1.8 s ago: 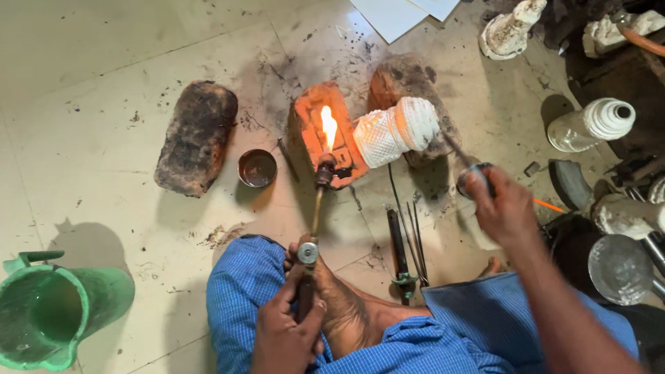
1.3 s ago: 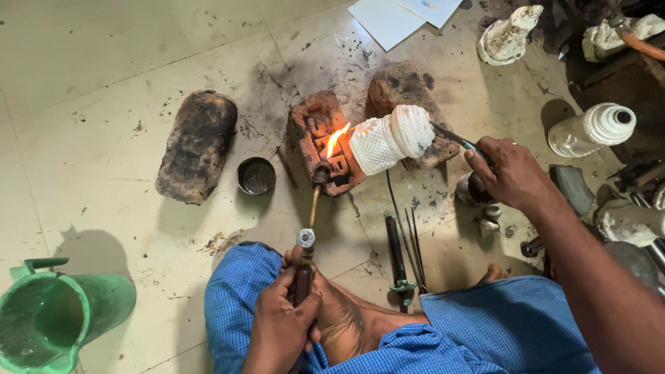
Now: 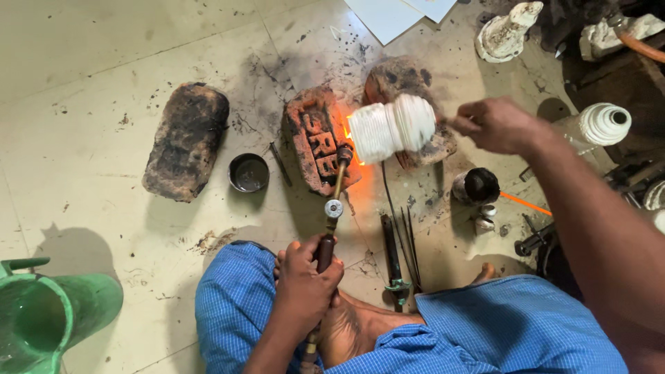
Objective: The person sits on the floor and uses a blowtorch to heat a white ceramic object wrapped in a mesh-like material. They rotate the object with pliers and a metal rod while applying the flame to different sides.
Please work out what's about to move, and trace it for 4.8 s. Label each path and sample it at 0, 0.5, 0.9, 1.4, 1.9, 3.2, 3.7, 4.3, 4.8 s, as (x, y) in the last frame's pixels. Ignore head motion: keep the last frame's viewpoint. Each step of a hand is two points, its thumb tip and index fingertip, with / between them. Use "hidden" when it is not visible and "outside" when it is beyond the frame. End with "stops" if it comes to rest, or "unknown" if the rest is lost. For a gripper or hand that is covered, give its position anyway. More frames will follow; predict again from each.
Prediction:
brass blowtorch: (332, 212) (330, 210) (330, 211) (331, 212) (341, 214) (328, 229) (348, 229) (359, 219) (327, 213)
white mesh-patterned ornament: (392, 128) (389, 134) (389, 134) (387, 130) (389, 133) (383, 136) (404, 122) (374, 130) (381, 125)
teal-handled pliers: (460, 124) (465, 133) (465, 136) (456, 112) (454, 116) (454, 134) (465, 133) (430, 134) (453, 125)
left hand: (342, 262)/(330, 239) (338, 257)/(331, 246) (340, 258)/(335, 247) (339, 263)/(329, 254) (345, 261)/(335, 248) (336, 280)/(336, 257) (354, 277)/(351, 249) (364, 271)/(362, 244) (343, 264)/(338, 240)
right hand: (453, 123)/(465, 137) (473, 139)/(489, 150) (468, 147)/(485, 156) (461, 117)/(480, 134) (457, 125)/(477, 131) (462, 134)/(478, 145) (470, 139)/(473, 163) (434, 143)/(438, 158) (458, 135)/(469, 152)

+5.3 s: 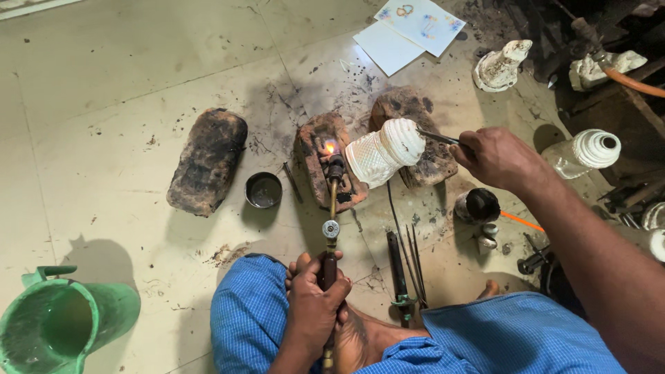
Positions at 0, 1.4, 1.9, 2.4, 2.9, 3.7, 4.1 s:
brass blowtorch: (331, 232) (341, 226) (344, 224) (345, 225) (329, 236) (318, 247) (316, 248)
white mesh-patterned ornament: (386, 152) (396, 159) (392, 161) (393, 160) stops
teal-handled pliers: (452, 141) (461, 162) (458, 165) (457, 166) (480, 216) (447, 247) (458, 243)
left hand: (349, 280)/(343, 257) (356, 275)/(353, 250) (357, 274)/(351, 250) (356, 274)/(351, 252) (343, 285)/(340, 261) (336, 294)/(330, 268) (334, 292)/(326, 268)
right hand: (454, 151)/(468, 158) (468, 165)/(470, 183) (464, 170)/(459, 182) (464, 171)/(457, 185) (488, 225)/(485, 241) (450, 264)/(461, 257) (421, 266)/(426, 262)

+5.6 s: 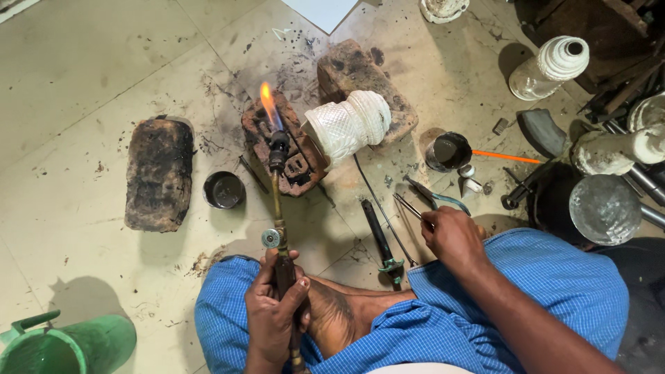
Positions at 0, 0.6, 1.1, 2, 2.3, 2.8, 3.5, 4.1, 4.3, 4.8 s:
long metal tweezers: (415, 212) (424, 194) (464, 141) (451, 110) (418, 91) (397, 97) stops
right hand: (423, 228)/(423, 222) (443, 211)/(443, 202) (474, 154)/(476, 145) (456, 147)/(455, 132) (426, 140)/(424, 123) (414, 141)/(413, 126) (405, 145)/(405, 130) stops

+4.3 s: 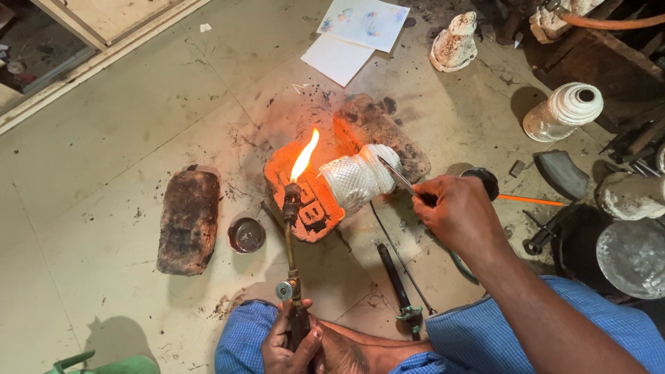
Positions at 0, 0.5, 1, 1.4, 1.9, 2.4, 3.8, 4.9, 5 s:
brass blowtorch: (292, 289) (292, 287) (292, 287) (291, 286) (290, 286) (289, 287) (288, 288) (290, 321) (337, 304)
long metal tweezers: (404, 180) (404, 180) (404, 181) (403, 181) (403, 182) (403, 182) (401, 184) (474, 264) (474, 264)
left hand: (316, 330)/(308, 305) (315, 328)/(307, 303) (315, 328)/(307, 303) (315, 327)/(306, 302) (314, 329)/(305, 302) (314, 328)/(305, 303) (313, 330)/(304, 304) (325, 369)/(308, 325) (351, 366)/(333, 321)
right hand: (416, 202)/(417, 186) (415, 202)/(417, 190) (415, 203)/(415, 188) (414, 203)/(416, 189) (414, 205)/(416, 189) (413, 204)/(416, 188) (411, 206)/(414, 191) (377, 333)/(374, 280) (351, 350)/(359, 290)

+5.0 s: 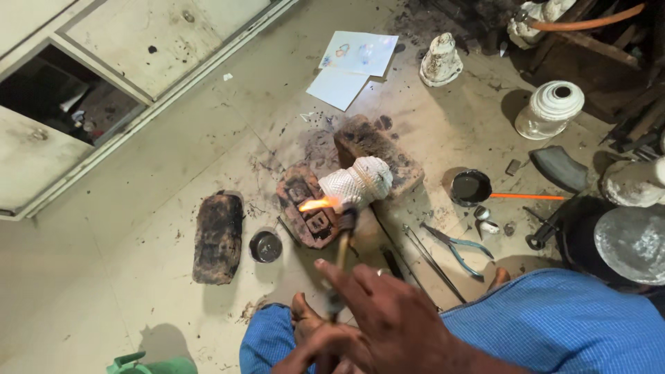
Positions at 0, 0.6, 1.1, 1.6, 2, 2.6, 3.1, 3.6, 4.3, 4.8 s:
brass blowtorch: (335, 296) (365, 251) (341, 255) (324, 243) (321, 239) (319, 245) (316, 245) (316, 247) (306, 244) (310, 243)
long thin metal rod: (400, 257) (400, 257) (400, 257) (400, 257) (400, 257) (400, 257) (400, 257) (400, 257) (400, 257) (398, 230)
left hand: (347, 351)/(332, 313) (370, 335)/(360, 302) (337, 325)/(334, 296) (315, 305)/(319, 290) (312, 302)/(314, 288) (314, 305)/(314, 282) (307, 310)/(310, 287) (311, 309)/(313, 286) (305, 309)/(306, 286) (306, 315)/(311, 289)
right hand: (331, 326)/(340, 277) (348, 265)/(349, 251) (327, 280)/(330, 241) (320, 254)/(321, 220) (324, 249)/(321, 215) (370, 238)/(373, 209) (425, 271)/(417, 259) (413, 265)/(408, 252) (416, 262)/(413, 253) (419, 257)/(416, 249)

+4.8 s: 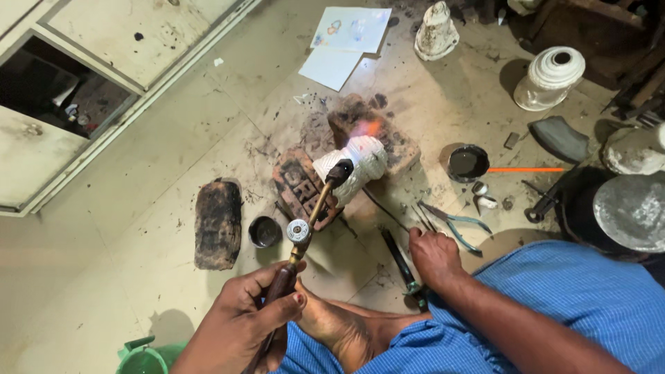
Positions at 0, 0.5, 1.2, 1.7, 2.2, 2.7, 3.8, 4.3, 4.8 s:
brass blowtorch: (301, 235) (302, 239) (297, 240) (297, 242) (295, 242) (292, 244) (295, 240) (291, 253) (283, 280)
long thin metal rod: (397, 221) (393, 225) (508, 163) (448, 157) (435, 158) (433, 158) (440, 149) (417, 235) (409, 249)
left hand: (298, 305)/(304, 281) (302, 304)/(304, 285) (295, 303)/(303, 281) (294, 308)/(302, 282) (293, 307)/(301, 282) (290, 308)/(299, 282) (293, 301)/(301, 282) (291, 316)/(298, 306) (285, 345)/(294, 316)
right hand: (422, 248)/(419, 240) (439, 242)/(437, 239) (619, 227)/(606, 209) (568, 170)/(538, 155) (553, 172)/(521, 154) (549, 170)/(521, 152) (559, 193)/(536, 169) (509, 285)/(489, 252) (504, 273)/(488, 248)

